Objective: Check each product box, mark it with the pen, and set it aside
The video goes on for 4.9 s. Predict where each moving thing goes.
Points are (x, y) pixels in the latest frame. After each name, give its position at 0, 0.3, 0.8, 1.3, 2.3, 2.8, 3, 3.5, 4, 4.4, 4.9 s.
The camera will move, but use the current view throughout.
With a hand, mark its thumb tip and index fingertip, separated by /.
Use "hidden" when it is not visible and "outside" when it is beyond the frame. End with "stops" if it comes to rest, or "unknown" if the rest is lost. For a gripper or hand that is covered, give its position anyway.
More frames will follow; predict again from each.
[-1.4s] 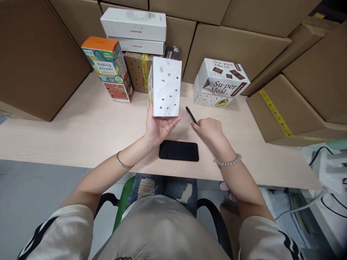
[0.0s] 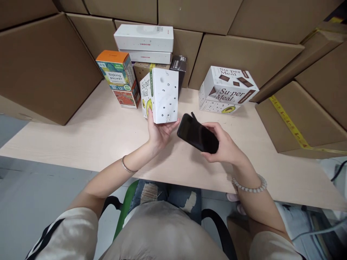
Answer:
white avocado Super Meal box: (161, 95) (165, 97) (166, 99) (166, 99) (191, 110) (208, 117) (240, 79) (247, 67) (244, 64) (246, 67) (246, 67)
black smartphone: (198, 134) (207, 129) (203, 133) (199, 135) (187, 153) stops
dark brown snack box: (179, 69) (179, 69) (179, 69) (179, 69) (179, 69) (179, 69) (179, 69) (179, 69) (179, 69) (179, 69) (172, 81)
left hand: (149, 107)/(160, 101) (151, 107)/(162, 102) (154, 107)/(166, 103) (154, 107)/(166, 103) (171, 115)/(183, 126) (177, 111)/(185, 111) (173, 108)/(181, 114) (185, 123)/(188, 130) (187, 132)/(190, 136) (189, 134)/(190, 138) (181, 126)/(180, 124)
right hand: (199, 152)/(200, 127) (197, 153)/(217, 121) (194, 154)/(214, 123) (197, 151)/(209, 124) (200, 149)/(192, 140) unknown

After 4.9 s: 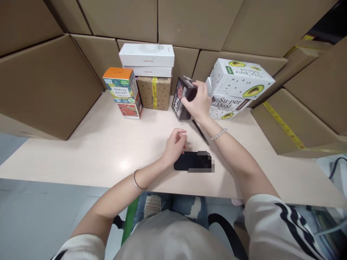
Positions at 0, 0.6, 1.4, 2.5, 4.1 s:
dark brown snack box: (184, 98) (213, 134) (210, 131) (207, 153) hidden
left hand: (186, 135)/(185, 133) (191, 125)/(186, 129) (179, 115)/(183, 121) (170, 110)/(181, 113) unknown
right hand: (186, 98)/(193, 84) (223, 123)/(224, 109) (208, 145)/(214, 134) (201, 148)/(209, 132) (208, 128)/(206, 125)

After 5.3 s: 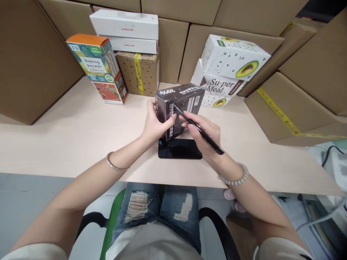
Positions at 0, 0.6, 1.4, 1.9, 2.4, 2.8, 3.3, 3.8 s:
black pen: (199, 130) (222, 118) (190, 122) (178, 124) (177, 122) (165, 119) stops
dark brown snack box: (179, 110) (178, 109) (166, 103) (217, 86) (214, 100) (229, 101) (228, 99) (226, 96)
left hand: (179, 115)/(161, 105) (172, 106)/(162, 104) (153, 94)/(158, 99) (169, 107)/(164, 106) (171, 129)/(166, 128) (164, 126)/(160, 127) (165, 126)/(161, 125) (170, 124)/(162, 127)
right hand: (188, 124)/(179, 115) (213, 107)/(210, 109) unknown

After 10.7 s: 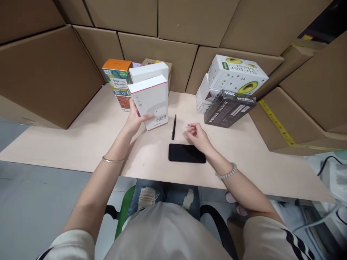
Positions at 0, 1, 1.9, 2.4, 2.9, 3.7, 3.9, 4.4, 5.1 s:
black pen: (174, 127) (174, 127) (174, 127) (174, 127) hidden hidden hidden (177, 129) (205, 149)
white power bank box: (150, 103) (165, 111) (183, 134) (198, 120) (173, 118) (172, 120) (168, 116) (155, 105) (170, 116)
left hand: (154, 116)/(141, 95) (160, 115)/(159, 110) (171, 128)/(179, 118) (176, 132)/(177, 114) (165, 124)/(180, 130) (177, 126)/(172, 117) (172, 121)/(166, 112) (161, 115)/(149, 104) (164, 117)/(161, 115)
right hand: (184, 131)/(187, 126) (182, 145)/(187, 141) (190, 126)/(192, 121) (183, 131)/(188, 123) (175, 151)/(170, 137) (183, 152)/(179, 135) (190, 165)/(183, 145) (180, 133)/(174, 132) (211, 143)/(197, 137)

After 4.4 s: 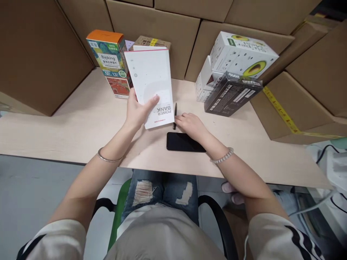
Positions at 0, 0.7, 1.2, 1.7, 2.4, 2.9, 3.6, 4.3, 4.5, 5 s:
black pen: (175, 116) (209, 131) (193, 125) (208, 123) (184, 122) (177, 126) stops
black smartphone: (186, 142) (186, 142) (186, 142) (186, 142) (186, 142) (184, 144) (194, 113) (200, 110) (196, 110) (179, 143)
white power bank box: (151, 88) (168, 100) (169, 100) (166, 97) (165, 96) (162, 95) stops
left hand: (158, 99)/(144, 87) (161, 99)/(157, 99) (164, 101)/(158, 100) (163, 99)/(156, 97) (161, 99)/(154, 94) (159, 98)/(151, 96) (157, 97)/(152, 96) (158, 98)/(152, 94) (157, 97)/(152, 94) (157, 99)/(150, 97)
right hand: (178, 121)/(172, 121) (214, 127)/(197, 124) (190, 127)/(182, 122) (199, 117)/(192, 118) (182, 131)/(181, 121) (187, 155)/(184, 140) (186, 132)/(200, 105) (185, 131)/(207, 102) (184, 133)/(200, 101) (181, 154)/(172, 138)

